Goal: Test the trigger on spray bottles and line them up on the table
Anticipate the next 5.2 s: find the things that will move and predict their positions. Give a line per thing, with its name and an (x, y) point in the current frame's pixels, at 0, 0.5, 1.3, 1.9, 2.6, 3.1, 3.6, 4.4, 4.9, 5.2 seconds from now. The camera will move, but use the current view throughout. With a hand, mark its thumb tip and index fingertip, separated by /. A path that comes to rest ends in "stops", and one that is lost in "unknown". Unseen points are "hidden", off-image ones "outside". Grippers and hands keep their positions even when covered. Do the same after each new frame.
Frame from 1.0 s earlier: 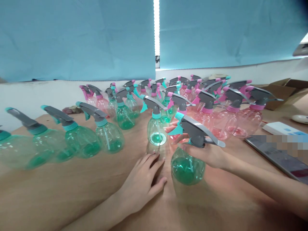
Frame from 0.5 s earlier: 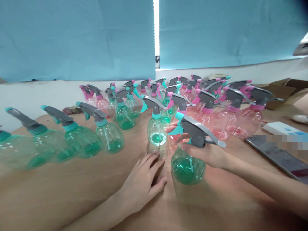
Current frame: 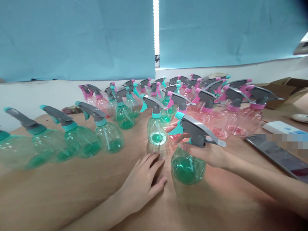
right hand: (182, 144)/(168, 124) (187, 147)/(185, 148) (184, 146)/(181, 145) (184, 147)/(180, 145) (183, 147)/(179, 145) (184, 146)/(173, 140) (182, 146)/(176, 143) (184, 148)/(171, 135) (183, 147)/(176, 144) (183, 146)/(178, 146)

